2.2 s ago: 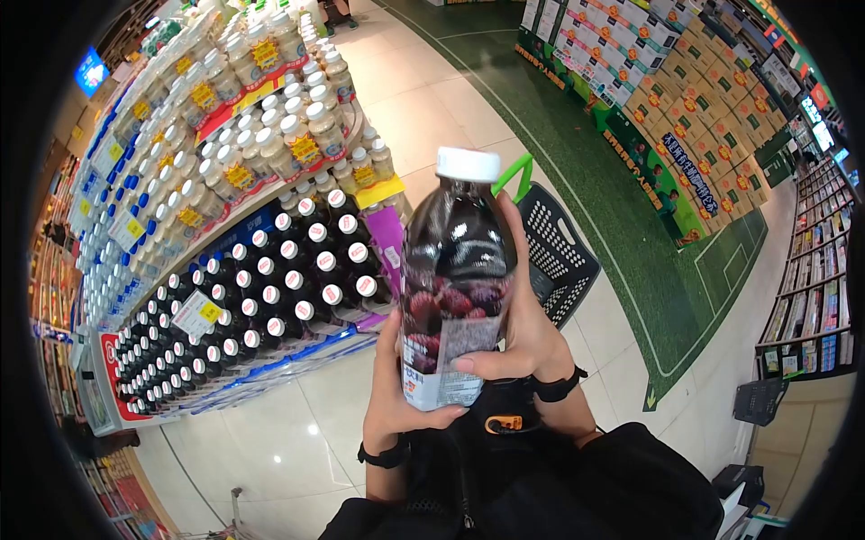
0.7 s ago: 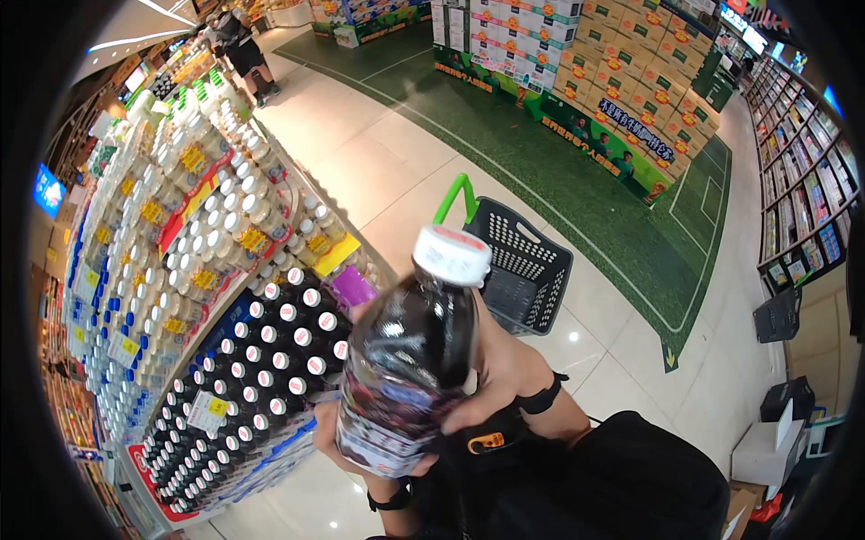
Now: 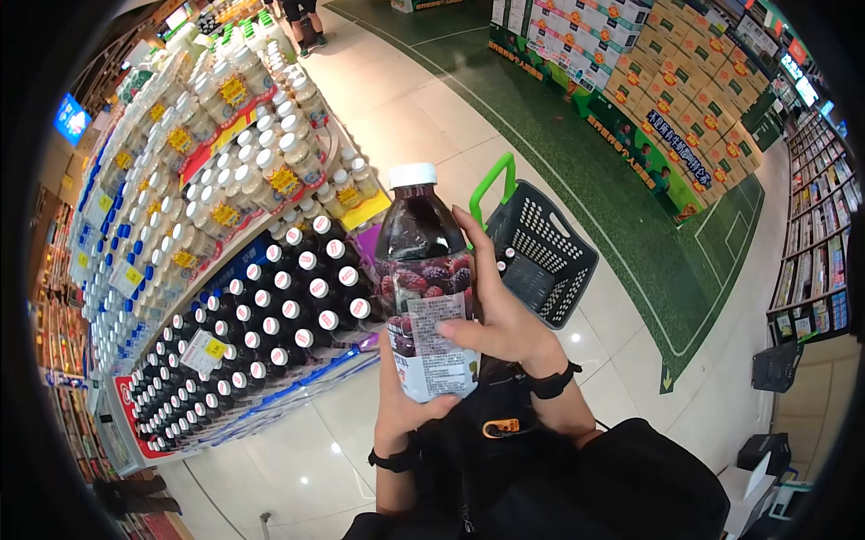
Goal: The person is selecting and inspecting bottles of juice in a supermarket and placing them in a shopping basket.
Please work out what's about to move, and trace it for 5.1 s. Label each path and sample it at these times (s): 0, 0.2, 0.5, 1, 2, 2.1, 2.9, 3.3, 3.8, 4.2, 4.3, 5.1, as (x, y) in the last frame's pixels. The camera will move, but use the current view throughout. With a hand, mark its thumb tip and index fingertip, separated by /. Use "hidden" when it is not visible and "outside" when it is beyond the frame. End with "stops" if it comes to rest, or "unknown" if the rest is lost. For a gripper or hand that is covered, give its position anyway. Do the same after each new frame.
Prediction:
mulberry juice bottle with white cap: (427, 286) (435, 296) (443, 297) (454, 292) (421, 312) (419, 313) (405, 310) stops
left hand: (456, 397)/(410, 318) (462, 397)/(400, 316) (471, 405)/(404, 317) (475, 405)/(411, 313) (447, 447)/(383, 336) (442, 447)/(383, 337) (412, 472)/(358, 338) (399, 477)/(357, 341) (404, 479)/(351, 340) (400, 474)/(353, 340) (399, 473)/(354, 339) (405, 473)/(361, 339)
right hand: (442, 328)/(461, 206) (449, 352)/(464, 215) (457, 359)/(470, 214) (467, 358)/(487, 206) (453, 394)/(451, 217) (456, 406)/(449, 220) (451, 418)/(430, 216) (462, 422)/(435, 217) (459, 424)/(432, 218) (458, 425)/(433, 217) (457, 425)/(432, 217) (445, 407)/(439, 215)

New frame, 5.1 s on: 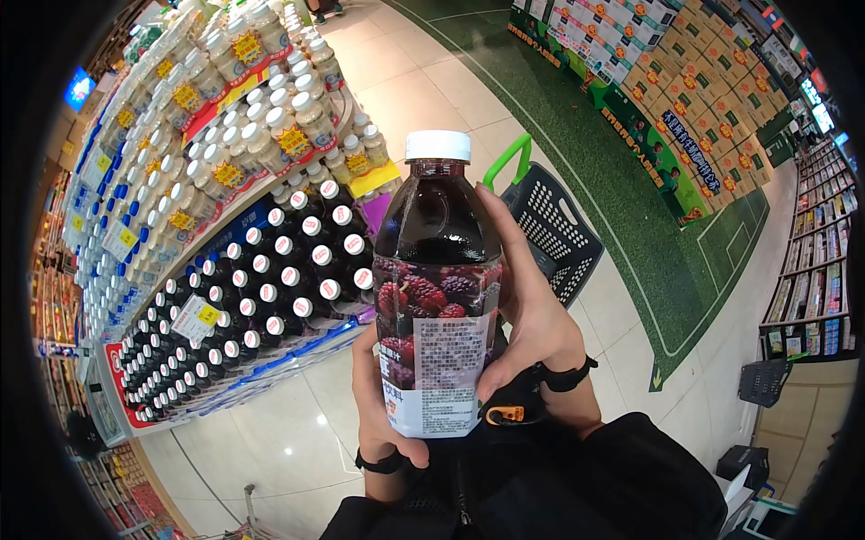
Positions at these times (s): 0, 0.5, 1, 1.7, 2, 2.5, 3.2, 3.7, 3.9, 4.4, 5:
left hand: (425, 464)/(376, 312) (430, 458)/(379, 314) (426, 458)/(384, 311) (422, 450)/(385, 313) (421, 449)/(385, 310) (424, 449)/(387, 312) (428, 449)/(385, 315) (443, 452)/(378, 316) (439, 450)/(381, 316) stops

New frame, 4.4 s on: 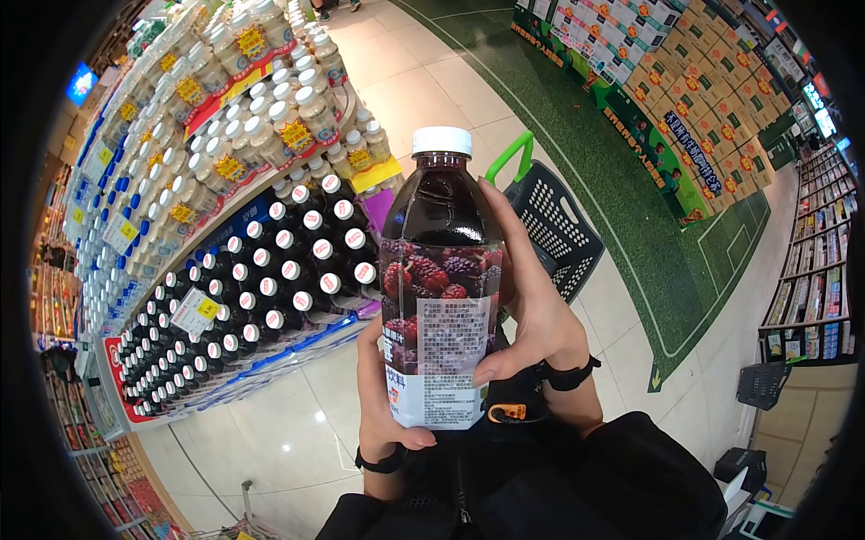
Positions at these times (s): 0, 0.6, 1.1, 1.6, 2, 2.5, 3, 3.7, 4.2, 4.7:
mulberry juice bottle with white cap: (439, 277) (442, 278) (443, 279) (447, 290) (453, 292) (458, 295) (463, 294) (458, 291) stops
left hand: (433, 443)/(384, 309) (435, 439)/(388, 308) (431, 437)/(390, 309) (430, 446)/(393, 322) (440, 453)/(393, 322) (450, 457)/(389, 320) (450, 458)/(400, 321) (446, 454)/(396, 318) stops
right hand: (473, 382)/(484, 184) (471, 370)/(493, 182) (470, 372)/(492, 185) (477, 394)/(501, 194) (484, 392)/(510, 190) (487, 389)/(514, 194) (489, 393)/(519, 194) (485, 389)/(513, 191) stops

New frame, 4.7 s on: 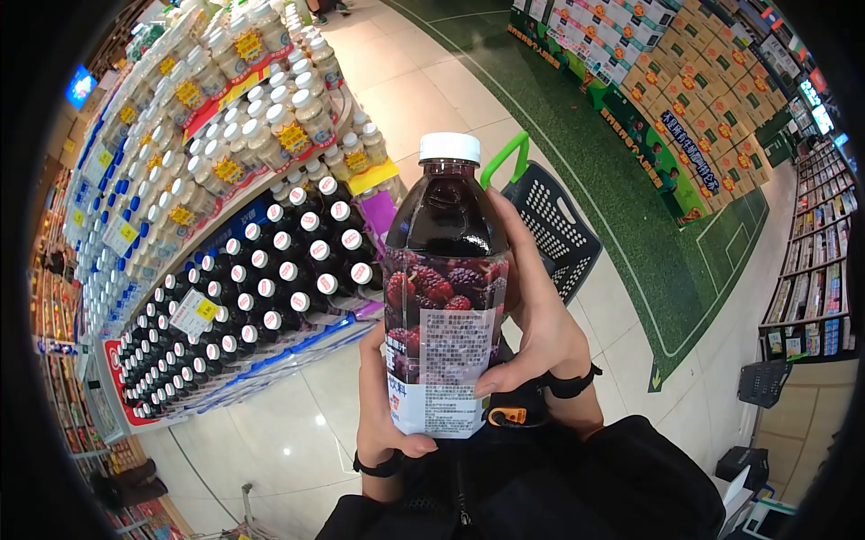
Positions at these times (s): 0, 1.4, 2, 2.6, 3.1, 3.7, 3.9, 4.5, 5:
mulberry juice bottle with white cap: (445, 285) (439, 281) (439, 282) (437, 281) (435, 279) (445, 245) (467, 214) (539, 166) (531, 165)
left hand: (433, 446)/(388, 314) (423, 443)/(380, 311) (428, 442)/(382, 309) (428, 438)/(380, 311) (429, 443)/(377, 310) (455, 418)/(383, 289) (491, 387)/(391, 265) (598, 305)/(471, 218) (604, 301)/(466, 224)
right hand: (472, 379)/(498, 185) (465, 376)/(491, 183) (465, 374)/(488, 184) (464, 372)/(488, 188) (462, 373)/(485, 185) (486, 335)/(486, 149) (516, 302)/(502, 121) (611, 231)/(539, 99) (600, 230)/(536, 92)

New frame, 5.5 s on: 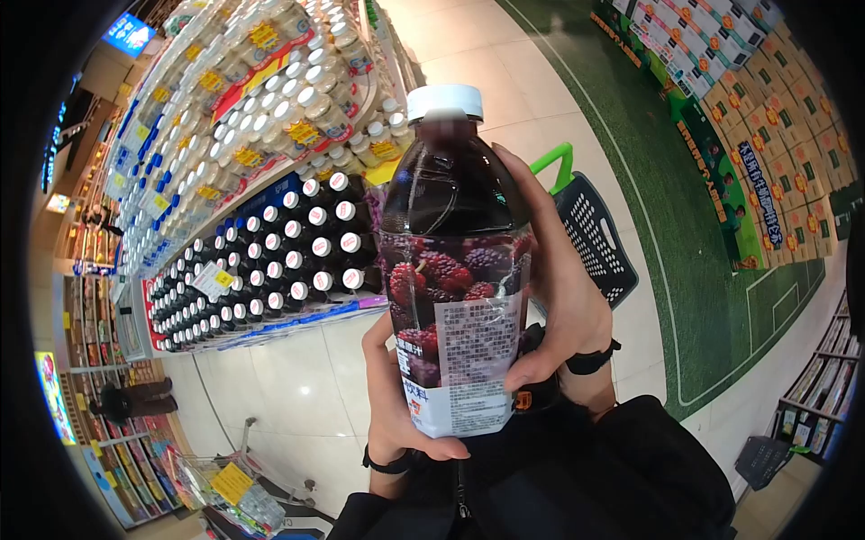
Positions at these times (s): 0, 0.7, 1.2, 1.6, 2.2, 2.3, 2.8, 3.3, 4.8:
mulberry juice bottle with white cap: (454, 267) (485, 256) (488, 257) (484, 261) (482, 269) (482, 270) (483, 274) (482, 284) (486, 278)
left hand: (468, 455)/(390, 304) (493, 441)/(413, 295) stops
right hand: (508, 403)/(498, 155) (529, 364)/(544, 142) (532, 374)/(539, 151) (525, 366)/(543, 147) (528, 398)/(528, 162) (527, 400)/(527, 163) (529, 393)/(536, 165) (523, 401)/(531, 175) (525, 380)/(535, 165)

